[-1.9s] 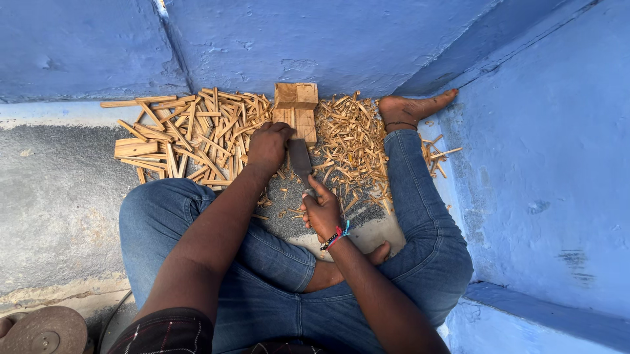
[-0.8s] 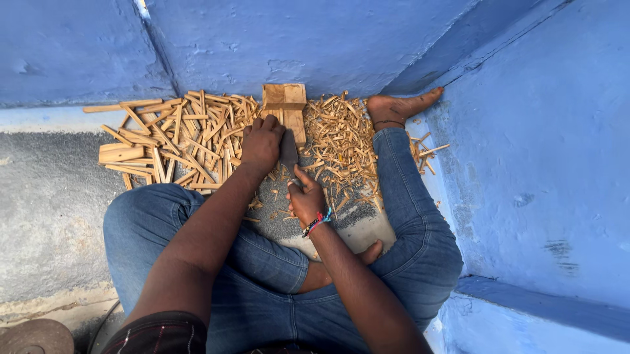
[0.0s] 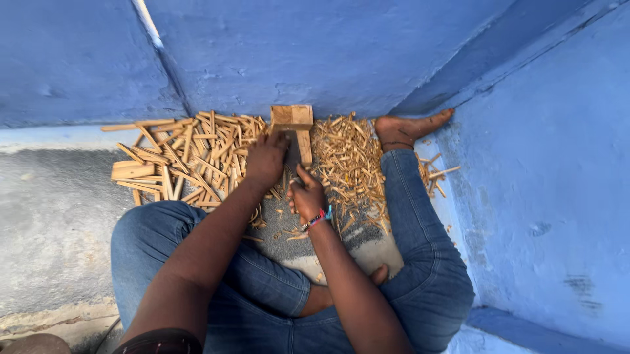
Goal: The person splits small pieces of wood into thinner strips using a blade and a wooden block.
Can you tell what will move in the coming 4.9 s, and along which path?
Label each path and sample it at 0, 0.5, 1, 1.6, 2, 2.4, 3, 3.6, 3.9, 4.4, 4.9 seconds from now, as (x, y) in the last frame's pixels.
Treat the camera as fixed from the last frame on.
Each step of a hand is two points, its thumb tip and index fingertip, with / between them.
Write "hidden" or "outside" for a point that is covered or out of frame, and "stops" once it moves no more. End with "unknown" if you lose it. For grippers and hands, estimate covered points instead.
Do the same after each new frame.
wide flat metal chisel blade: (293, 163) (315, 152) (324, 182) (340, 166) (327, 181) (313, 192) (305, 195) (302, 192) stops
left hand: (282, 158)/(289, 140) (273, 174)/(268, 174) (280, 173)/(291, 161) (285, 168)/(288, 165) (288, 167)/(289, 163) (282, 170)/(290, 160) (282, 170)/(291, 159) (285, 172)/(292, 159) (284, 182)/(290, 158) (295, 178)/(295, 153) (296, 175)/(296, 151)
right hand: (293, 186)/(300, 168) (316, 175)/(322, 153) (322, 201)/(329, 185) (334, 194)/(342, 177) (325, 200)/(330, 183) (315, 214)/(320, 197) (307, 215)/(310, 201) (303, 209)/(306, 196) (299, 206)/(302, 193) stops

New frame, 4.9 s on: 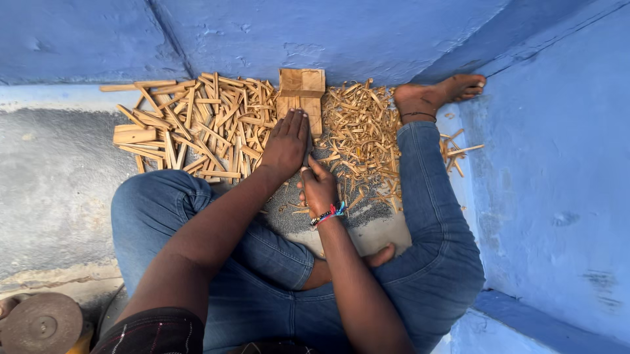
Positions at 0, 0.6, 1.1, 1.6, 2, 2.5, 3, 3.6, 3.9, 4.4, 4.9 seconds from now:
wide flat metal chisel blade: (308, 152) (308, 149) (305, 144) (301, 134) (305, 121) (368, 116) (343, 142) (316, 148) (314, 149) (314, 156) (309, 168)
small thin wood strip: (298, 103) (296, 100) (297, 106) (297, 103) (311, 123) (291, 116) (293, 109) stops
left hand: (301, 137)/(301, 111) (299, 136)/(301, 111) (297, 141)/(302, 118) (299, 133)/(304, 112) (302, 152)/(309, 134) (248, 112)/(235, 81) (289, 133)/(299, 118) (288, 138)/(292, 121) (282, 136)/(289, 123) (286, 132)/(293, 117) (282, 133)/(293, 116)
right hand: (303, 167)/(306, 154) (302, 163)/(304, 148) (303, 159)/(309, 139) (305, 149)/(307, 131) (309, 149)/(313, 132) (351, 145)/(355, 133) (339, 162)/(341, 150) (314, 163)/(318, 156) (312, 165)/(315, 156) (312, 174)/(316, 164) (309, 188)/(313, 175)

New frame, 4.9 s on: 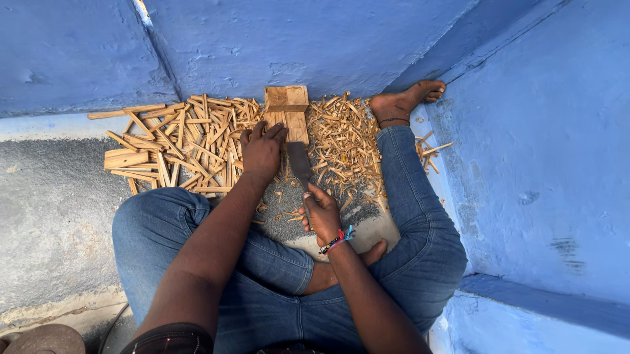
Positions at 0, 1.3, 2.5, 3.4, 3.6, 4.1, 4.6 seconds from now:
wide flat metal chisel blade: (303, 177) (287, 142) (311, 172) (295, 168) (295, 166) stops
right hand: (305, 195)/(307, 184) (287, 159)/(287, 151) (307, 191)/(313, 178) (295, 185)/(300, 169) (295, 183)/(300, 167) (294, 179)/(299, 165) (294, 177)/(298, 164)

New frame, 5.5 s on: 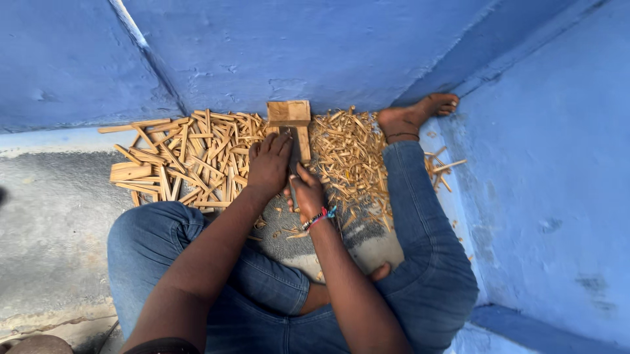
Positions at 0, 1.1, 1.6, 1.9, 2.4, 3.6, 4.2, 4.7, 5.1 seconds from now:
wide flat metal chisel blade: (294, 161) (360, 172) (323, 182) (320, 176) (317, 178) (318, 177) (303, 188) (300, 185) (296, 170)
left hand: (284, 164)/(288, 138) (281, 171)/(286, 161) (282, 163)/(294, 151) (283, 161)/(291, 153) (268, 142)/(275, 138) (285, 158)/(289, 146) (282, 162)/(291, 147) (284, 163)/(291, 150) (288, 162)/(290, 147)
right hand: (291, 175)/(296, 161) (340, 193)/(344, 186) (312, 201)/(313, 194) (310, 197)/(309, 193) (306, 199)/(308, 192) (313, 200)/(314, 189) (306, 206)/(305, 200) (301, 199)/(298, 194) (295, 177)/(293, 174)

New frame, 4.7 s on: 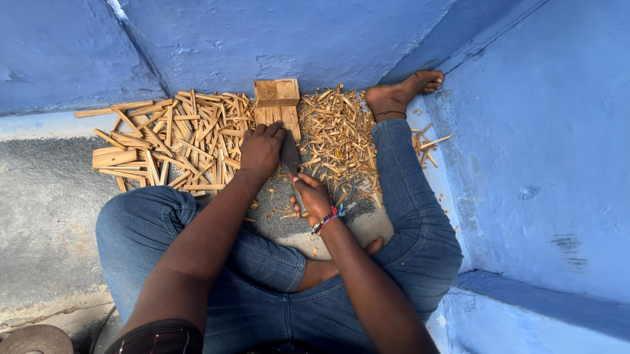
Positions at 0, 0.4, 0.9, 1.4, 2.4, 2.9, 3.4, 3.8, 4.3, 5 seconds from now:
wide flat metal chisel blade: (292, 165) (288, 150) (282, 140) (341, 122) (311, 156) (306, 160) (305, 164) (291, 172) (289, 165) (286, 154)
small thin wood strip: (280, 115) (280, 119) (286, 125) (292, 132) (285, 120) (282, 120) (280, 119) (280, 118) (278, 116) hidden
left hand: (276, 144)/(282, 130) (280, 143)/(281, 128) (279, 161)/(281, 139) (271, 158)/(274, 147) (279, 146)/(289, 134) (277, 143)/(284, 135) (270, 144)/(280, 129) (273, 141)/(279, 130) (275, 141)/(280, 130) (271, 133)/(277, 119)
right hand: (294, 179)/(291, 175) (287, 158)/(284, 155) (286, 154)/(284, 151) (327, 150)/(330, 133) (308, 173)/(304, 169) (303, 178)/(300, 172) (301, 180)/(305, 168) (291, 190)/(296, 174) (288, 183)/(293, 169) (286, 169)/(292, 156)

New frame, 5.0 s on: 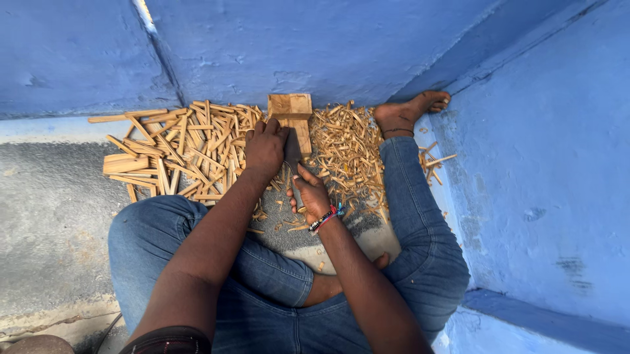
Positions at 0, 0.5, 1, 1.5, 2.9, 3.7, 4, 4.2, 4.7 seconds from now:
wide flat metal chisel blade: (293, 162) (291, 151) (292, 150) (387, 133) (309, 168) (292, 163) (297, 150) (303, 165) (308, 164)
small thin wood strip: hidden hidden hidden (299, 137) (295, 151) (429, 170) hidden hidden hidden
left hand: (281, 141)/(287, 128) (284, 148)/(289, 132) (280, 171)/(282, 157) (312, 177)/(304, 174) (289, 145)/(294, 142) (413, 161)/(409, 151) (364, 168)/(377, 141) (270, 142)/(278, 117) (184, 127)/(187, 115)
right hand: (294, 177)/(299, 165) (289, 168)/(294, 156) (293, 161)/(295, 152) (372, 160)/(373, 144) (307, 185)/(308, 175) (284, 196)/(286, 192) (298, 190)/(302, 177) (299, 189)/(305, 173) (302, 188)/(306, 176)

